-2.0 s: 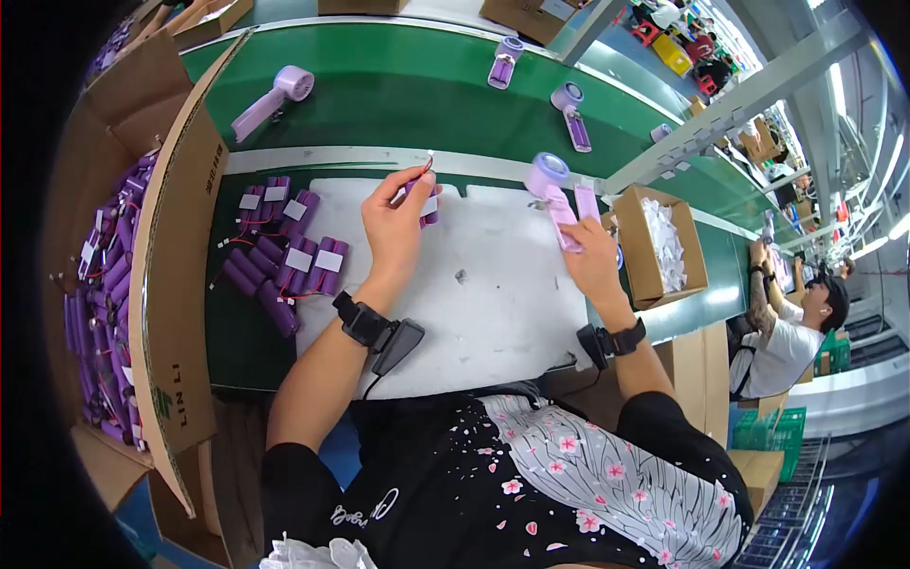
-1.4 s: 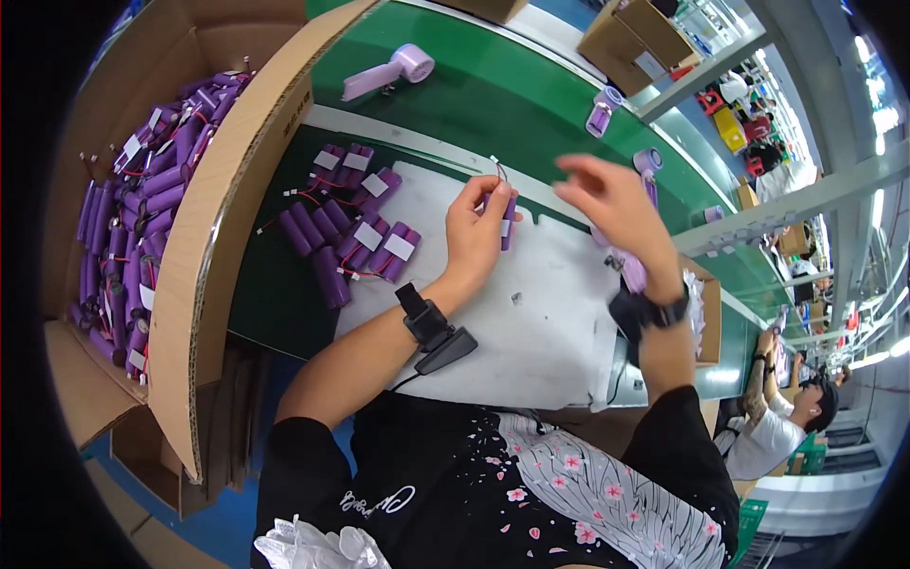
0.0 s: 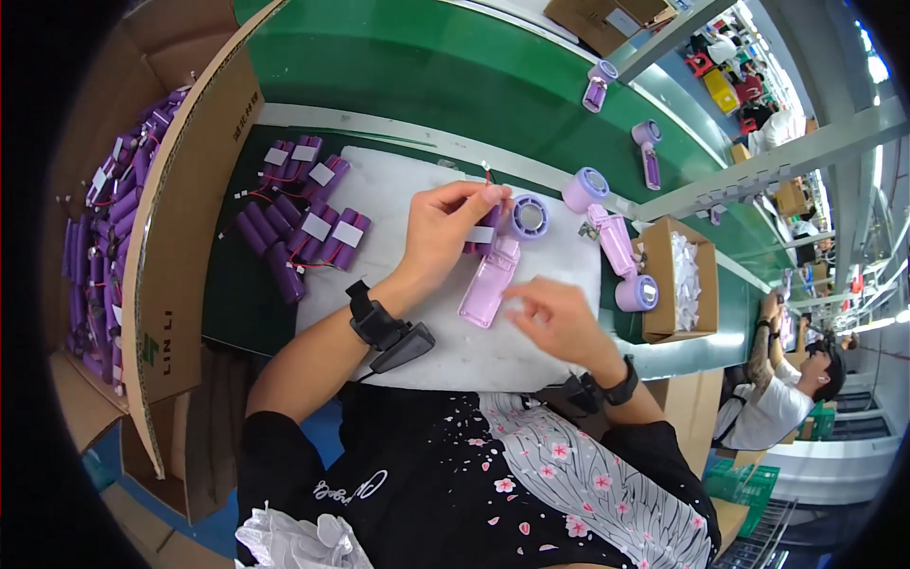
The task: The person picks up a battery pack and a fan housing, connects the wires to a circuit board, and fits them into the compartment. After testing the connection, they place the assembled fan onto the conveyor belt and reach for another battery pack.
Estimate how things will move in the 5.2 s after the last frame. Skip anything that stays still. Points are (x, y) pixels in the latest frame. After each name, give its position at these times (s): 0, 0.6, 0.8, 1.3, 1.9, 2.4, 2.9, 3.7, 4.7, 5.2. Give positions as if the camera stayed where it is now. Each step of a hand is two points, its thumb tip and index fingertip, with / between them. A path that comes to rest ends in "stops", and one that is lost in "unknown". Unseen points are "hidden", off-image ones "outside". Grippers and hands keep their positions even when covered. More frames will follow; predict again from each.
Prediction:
purple battery pack: (482, 232) (539, 229) (542, 234) (549, 230) (602, 208) (596, 210) (583, 215) (575, 237) (598, 227) (587, 238)
lilac fan housing: (503, 262) (503, 262) (503, 262) (503, 262) (503, 262) (523, 231) (534, 225) (549, 225) (564, 220) (564, 220)
small green circuit board: hidden hidden hidden hidden (566, 212) (553, 213) (549, 214) (544, 219) (534, 213) hidden
left hand: (491, 189)/(500, 192) (540, 191)/(544, 193) (551, 199)/(555, 193) (554, 189)/(559, 187) (568, 183)/(563, 170) (567, 246)/(565, 214) (556, 232)/(550, 216) (536, 234)/(545, 217) (527, 225)/(535, 214) (546, 225)/(540, 222)
right hand: (510, 326)/(504, 305) (525, 264)/(535, 212) (531, 261)/(541, 211) (543, 260)/(564, 191) (604, 232)/(617, 178) (574, 214)/(592, 200) (566, 218)/(583, 203) (563, 235)/(573, 219) (573, 218)/(579, 217) (563, 227)/(564, 223)

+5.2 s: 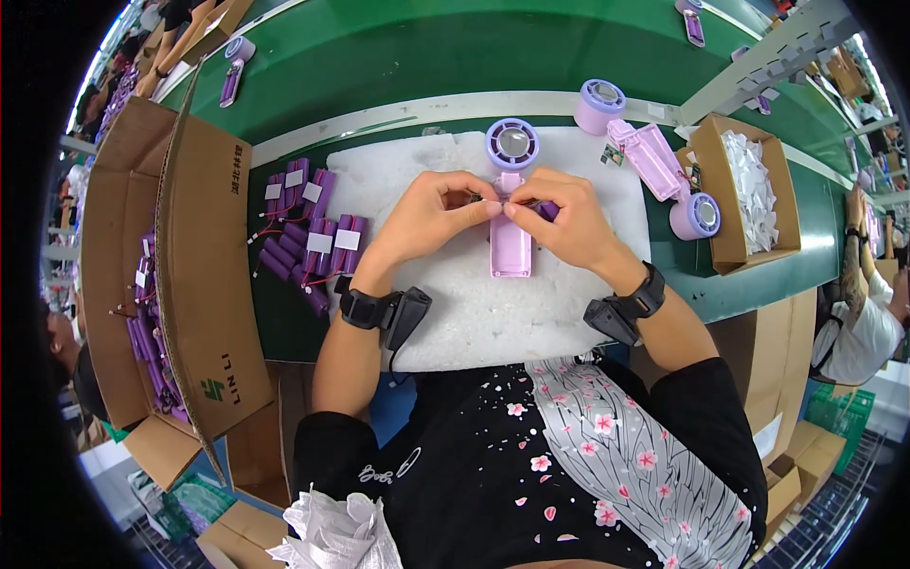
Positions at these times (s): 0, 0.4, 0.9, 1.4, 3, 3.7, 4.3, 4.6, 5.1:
small green circuit board: hidden hidden hidden (489, 203) (488, 189) (490, 188) (491, 186) (500, 187) (508, 190)
left hand: (495, 209)/(494, 206) (494, 202)/(497, 199) (488, 200)/(493, 201) (487, 204)/(494, 194) (488, 210)/(491, 180) (488, 213)/(492, 182) (491, 206)/(493, 177) (491, 208)/(503, 175) (488, 208)/(499, 182)
right hand: (513, 207)/(515, 202) (515, 209)/(517, 202) (513, 208)/(511, 198) (509, 211)/(506, 200) (518, 212)/(516, 204) (518, 210)/(516, 203) (518, 209)/(514, 201) (513, 214)/(512, 201) (509, 203)/(511, 177)

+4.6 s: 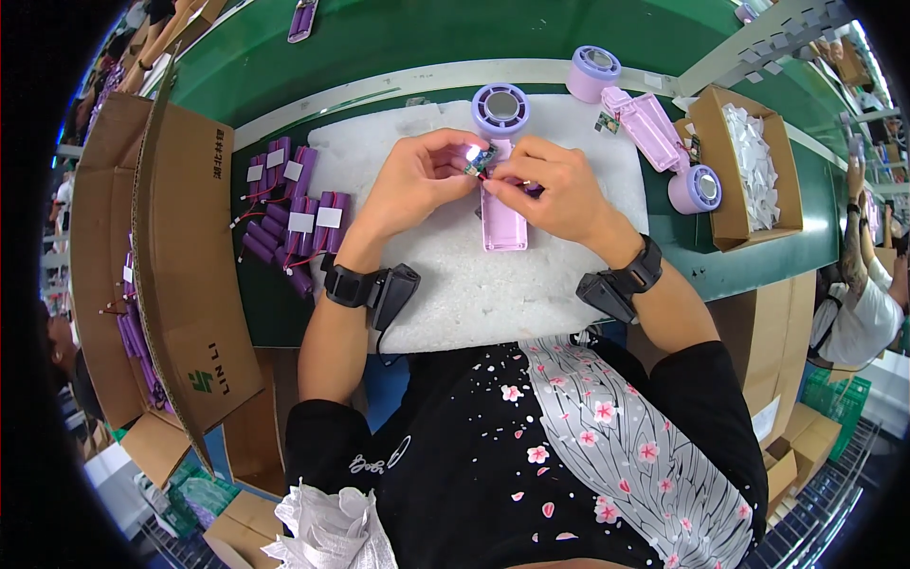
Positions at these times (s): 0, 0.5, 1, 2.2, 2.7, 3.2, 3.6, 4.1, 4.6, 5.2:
purple battery pack: (532, 186) (527, 181) (530, 178) (519, 179) (530, 176) (534, 183) (530, 189) (538, 179) (530, 222) (528, 217)
lilac fan housing: (502, 171) (502, 171) (502, 171) (502, 171) (502, 171) (495, 183) (494, 182) (495, 180) (487, 192) (480, 194)
small green circuit board: (482, 161) (492, 164) (493, 160) (492, 166) (495, 163) (490, 180) (489, 182) (497, 179) (490, 190) (489, 191)
left hand: (473, 185)/(485, 147) (470, 184)/(482, 154) (468, 177)/(477, 159) (460, 180)/(474, 164) (479, 188)/(485, 152) (481, 199)/(493, 161) (475, 192)/(491, 159) (476, 180)/(499, 163) (469, 204)/(499, 179) (478, 194)/(493, 180)
right hand: (498, 189)/(496, 176) (493, 178)/(495, 148) (493, 174)/(497, 143) (484, 179)/(487, 150) (497, 168)/(499, 147) (504, 180)/(502, 165) (503, 184)/(500, 168) (503, 177)/(514, 161) (532, 239)/(532, 214) (543, 235)/(545, 224)

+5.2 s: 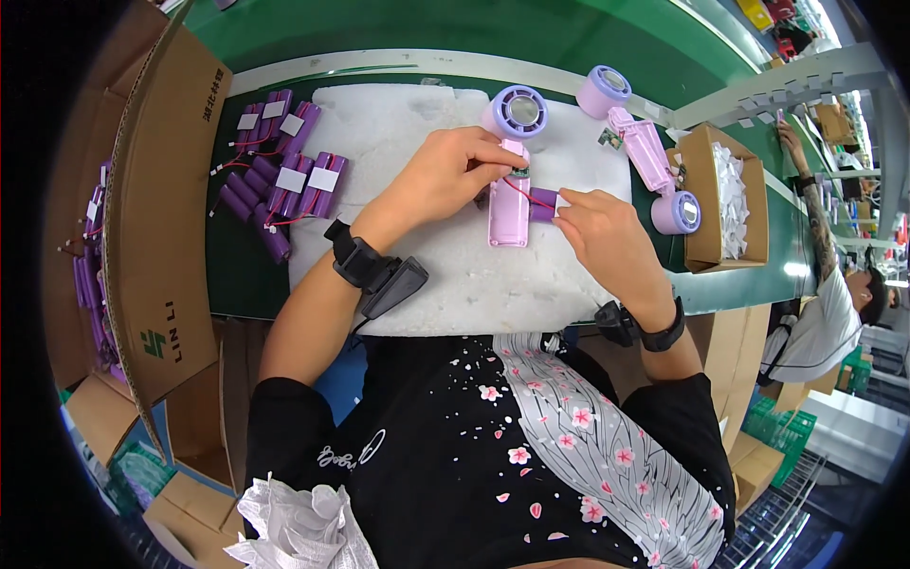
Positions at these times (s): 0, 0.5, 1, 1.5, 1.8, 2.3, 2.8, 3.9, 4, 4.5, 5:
purple battery pack: (552, 205) (549, 207) (552, 206) (555, 200) (555, 200) (539, 227) (538, 229) (510, 222) (511, 221) (509, 213) (509, 205)
left hand: (504, 171)/(522, 160) (496, 185)/(522, 164) (504, 183)/(527, 161) (499, 177)/(523, 155) (497, 179)/(519, 157) (495, 181)/(516, 159) (505, 182)/(526, 162) (502, 179)/(522, 162) (502, 177)/(523, 161) (494, 176)/(519, 160) (501, 192)/(521, 160)
right hand: (561, 225)/(564, 215) (566, 222)/(566, 214) (565, 224)/(566, 216) (643, 196)/(647, 185) (600, 204)/(613, 170) (541, 255)/(527, 187) (541, 269)/(533, 189) (516, 250)/(517, 187) (516, 252)/(518, 189) (514, 245)/(522, 208) (517, 241)/(534, 221)

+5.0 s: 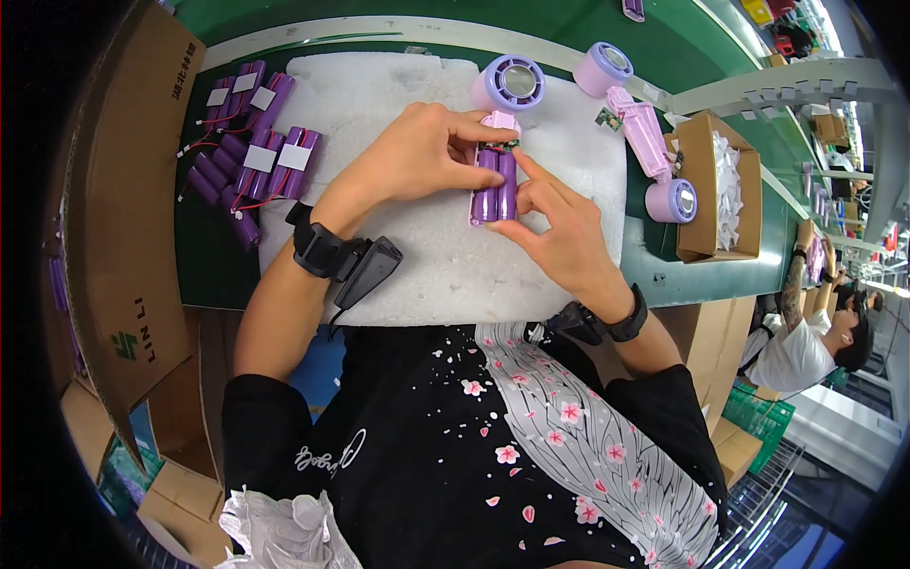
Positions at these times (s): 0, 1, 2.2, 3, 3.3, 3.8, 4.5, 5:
purple battery pack: (495, 186) (470, 206) (356, 65) stops
lilac fan housing: (499, 142) (473, 128) (327, 42) stops
lilac fan housing: hidden outside outside (357, 19) (459, 188) (468, 137) (487, 208) (505, 154)
purple battery pack: (293, 164) (293, 164) (293, 164) (293, 164) (293, 164) (293, 164) (374, 201) (543, 152)
small green circuit board: hidden outside hidden hidden (398, 155) hidden hidden (442, 165)
left hand: (484, 172)/(507, 135) (463, 197)/(493, 136) (391, 130)/(366, 143) (378, 122)/(384, 133) (427, 166)/(429, 157) (420, 233)/(417, 201) (431, 224)/(423, 203) (461, 194)/(461, 164)
right hand: (501, 228)/(522, 206) (481, 187)/(491, 165) outside (415, 57)/outside (495, 181)/(414, 149) (259, 521)/(188, 458) (272, 254)/(296, 258) (502, 143)/(506, 153)

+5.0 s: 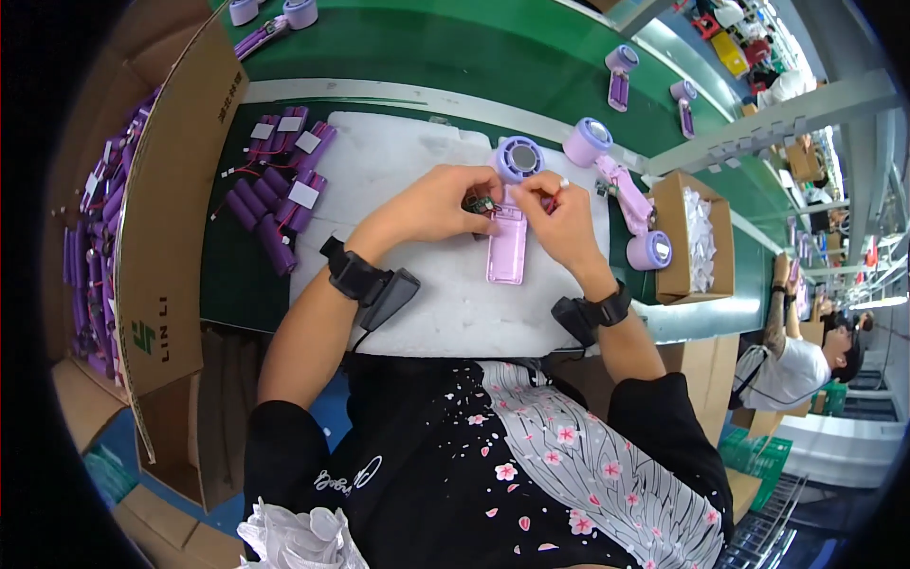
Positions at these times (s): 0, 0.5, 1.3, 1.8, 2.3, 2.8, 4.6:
purple battery pack: (547, 203) (538, 217) (539, 220) (537, 223) (534, 228) (535, 230) (551, 218)
small green circuit board: (481, 205) (511, 193) (506, 198) (513, 204) (514, 208) (530, 186) (525, 184)
left hand: (490, 231)/(491, 207) (509, 214)/(511, 196) (499, 219)/(507, 199) (507, 228)/(511, 206) (496, 226)/(516, 210) (502, 215)/(522, 213) (523, 200)/(537, 188)
right hand: (524, 191)/(526, 200) (527, 207)/(530, 189) (524, 213)/(524, 199) (524, 217)/(525, 205) (523, 217)/(527, 209) (526, 220)/(533, 212) (550, 206)/(548, 198)

